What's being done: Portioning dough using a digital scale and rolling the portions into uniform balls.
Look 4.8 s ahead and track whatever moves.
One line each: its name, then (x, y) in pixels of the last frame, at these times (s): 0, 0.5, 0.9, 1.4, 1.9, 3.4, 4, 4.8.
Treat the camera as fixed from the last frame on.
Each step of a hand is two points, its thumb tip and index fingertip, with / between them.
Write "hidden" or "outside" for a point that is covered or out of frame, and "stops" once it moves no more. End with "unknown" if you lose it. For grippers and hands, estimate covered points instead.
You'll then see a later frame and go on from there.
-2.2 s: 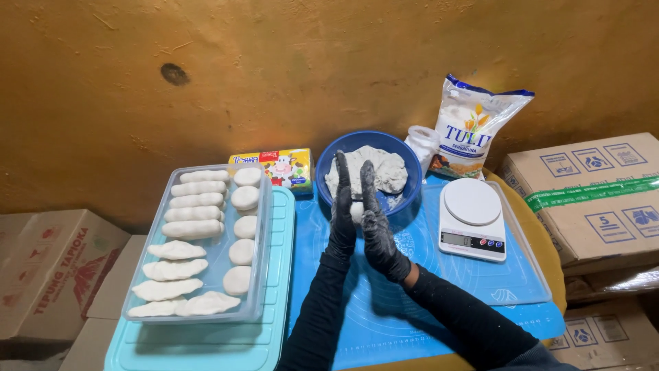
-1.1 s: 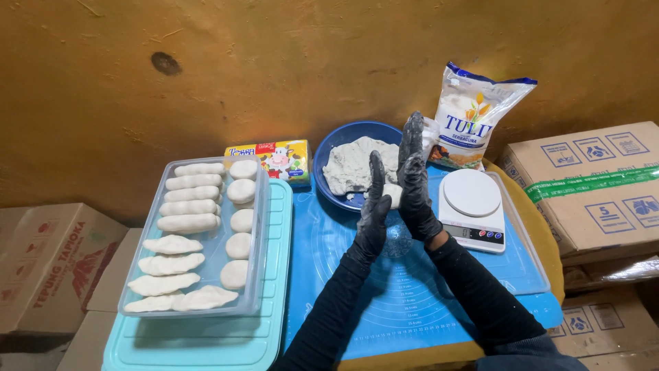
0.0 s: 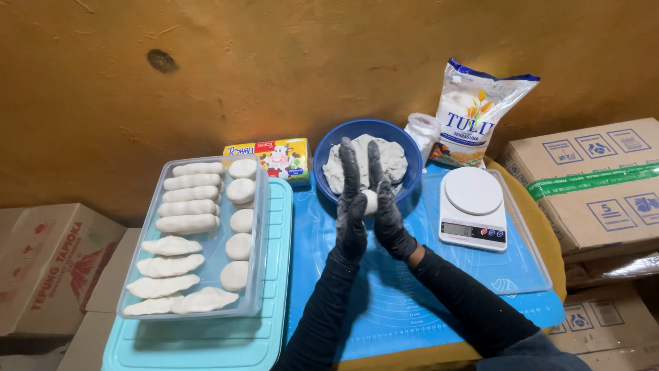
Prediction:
small white dough ball: (370, 202) (385, 195) (351, 204) (354, 202) (375, 182) (394, 264) (387, 262) (384, 259)
left hand: (367, 187)/(346, 145) (377, 190)/(380, 165) (348, 170)/(330, 148) (326, 167)/(308, 155) (374, 181)/(371, 168) (338, 225)/(337, 213) (332, 235)/(331, 222) (346, 235)/(348, 222)
right hand: (371, 177)/(368, 148) (419, 155)/(403, 126) (348, 192)/(350, 166) (351, 210)/(348, 175) (375, 193)/(376, 150) (388, 274)/(391, 255) (367, 278)/(369, 231) (410, 277)/(385, 254)

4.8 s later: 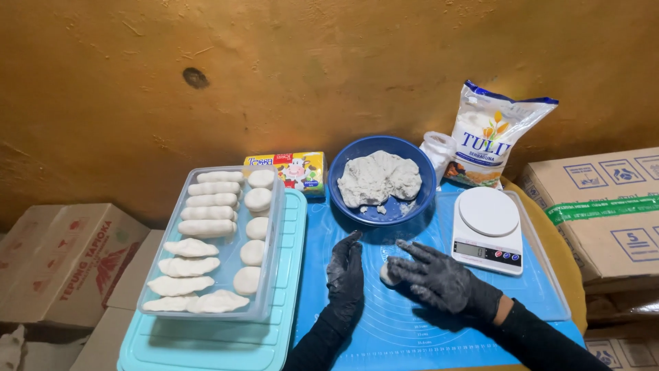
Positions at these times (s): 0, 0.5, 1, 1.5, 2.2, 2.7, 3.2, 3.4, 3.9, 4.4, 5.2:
small white dough ball: (390, 273) (387, 270) (386, 272) (386, 272) (395, 264) (400, 260) (393, 264) (390, 264) (397, 264) (397, 259) (388, 258)
left hand: (355, 248)/(358, 235) (390, 282)/(375, 247) (359, 262)/(361, 241) (357, 263)/(363, 243) (352, 257)/(352, 241) (351, 258)/(350, 240) (357, 263)/(368, 248) (359, 260)/(365, 245) (375, 265)/(371, 246) (374, 264)/(371, 246) (368, 264)/(372, 247)
right hand: (416, 292)/(392, 268) (409, 294)/(395, 266) (399, 271)/(394, 251) (416, 258)/(400, 243) (375, 271)/(365, 250) (391, 284)/(392, 237) (403, 290)/(383, 249) (393, 273)/(379, 251) (397, 276)/(388, 245) (399, 271)/(389, 243) (403, 280)/(387, 259)

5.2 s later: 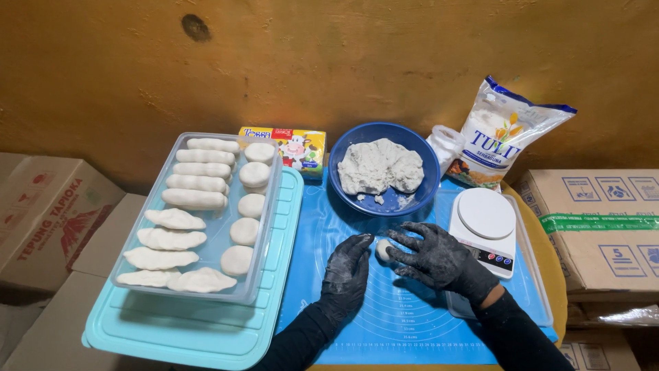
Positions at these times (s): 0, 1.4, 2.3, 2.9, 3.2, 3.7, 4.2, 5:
left hand: (365, 254)/(370, 238) (386, 271)/(391, 248) (382, 268)/(386, 238) (374, 256)/(369, 228) (372, 256)/(368, 227) (383, 265)/(377, 233) (390, 268)/(389, 244) (387, 263)/(390, 249)
right hand: (400, 274)/(386, 251) (404, 254)/(387, 241) (397, 256)/(388, 243) (385, 271)/(382, 235) (380, 264)/(379, 236) (395, 266)/(392, 231) (389, 270)/(384, 236) (383, 281)/(378, 240)

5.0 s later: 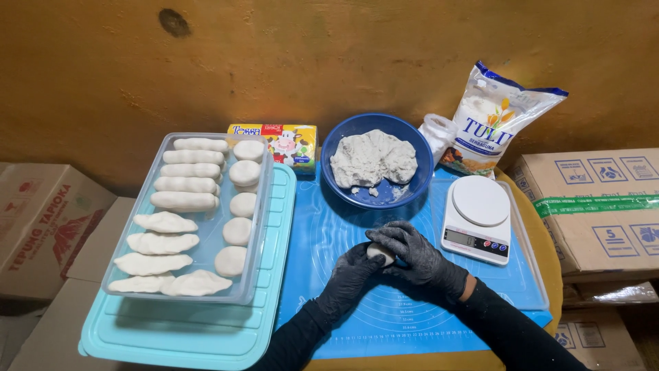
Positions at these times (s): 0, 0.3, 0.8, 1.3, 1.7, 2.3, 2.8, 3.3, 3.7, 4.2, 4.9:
small white dough ball: (380, 255) (384, 258) (386, 258) (388, 257) (394, 256) (481, 197) (480, 198) (480, 198) (478, 199) (397, 241) (381, 242)
left hand: (382, 256)/(384, 241) (359, 238)/(355, 223) (347, 234)/(342, 223) (350, 234)/(345, 222) (350, 235)/(345, 223) (350, 235)/(346, 224) (342, 236)/(343, 222) (340, 235)/(339, 220) (323, 224)/(317, 205) (345, 221)/(344, 209) (372, 231)/(373, 220)
right hand: (379, 273)/(372, 233) (383, 272)/(372, 234) (366, 290)/(356, 240) (381, 275)/(371, 228) (401, 269)/(385, 240) (480, 208)/(489, 174) (536, 175)/(536, 167) (526, 177)/(524, 169) (466, 207)/(478, 177) (391, 253)/(386, 228) (382, 254)/(380, 223)

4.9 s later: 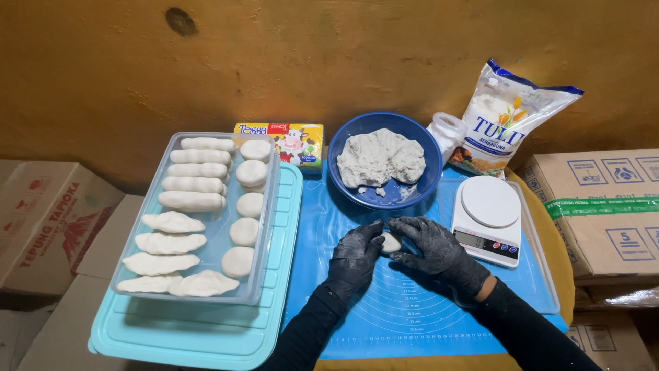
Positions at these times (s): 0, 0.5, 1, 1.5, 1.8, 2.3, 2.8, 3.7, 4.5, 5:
left hand: (380, 232)/(380, 220) (380, 238)/(392, 224) (381, 245)/(394, 224) (383, 241)/(392, 214) (396, 244)/(392, 212) (395, 251)/(391, 217) (392, 251)/(390, 219) (379, 246)/(390, 231) (369, 263)/(384, 257) (394, 260)/(390, 219)
right hand: (390, 255)/(388, 223) (409, 261)/(390, 245) (416, 250)/(396, 247) (383, 258)/(388, 236) (381, 264)/(382, 227) (413, 244)/(400, 209) (411, 250)/(393, 229) (415, 251)/(395, 225) (427, 257)/(393, 249) (397, 248)/(381, 222)

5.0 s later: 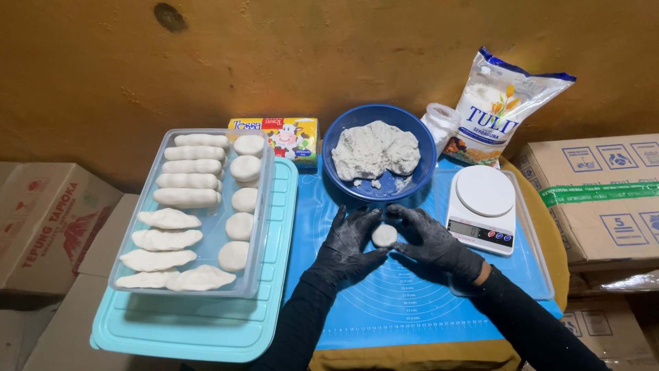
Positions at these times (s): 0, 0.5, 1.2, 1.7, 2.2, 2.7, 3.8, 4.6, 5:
left hand: (391, 251)/(386, 211) (393, 249)/(378, 203) (392, 245)/(382, 206) (389, 239)/(394, 211) (381, 233)/(386, 204) (381, 226)/(382, 197) (370, 220)/(365, 204) (375, 226)/(371, 211) (383, 242)/(372, 208)
right hand: (393, 239)/(377, 214) (376, 247)/(378, 207) (391, 239)/(395, 206) (405, 235)/(400, 205) (409, 237)/(397, 205) (388, 241)/(393, 207) (411, 232)/(402, 203) (382, 250)/(378, 213) (387, 233)/(386, 207)

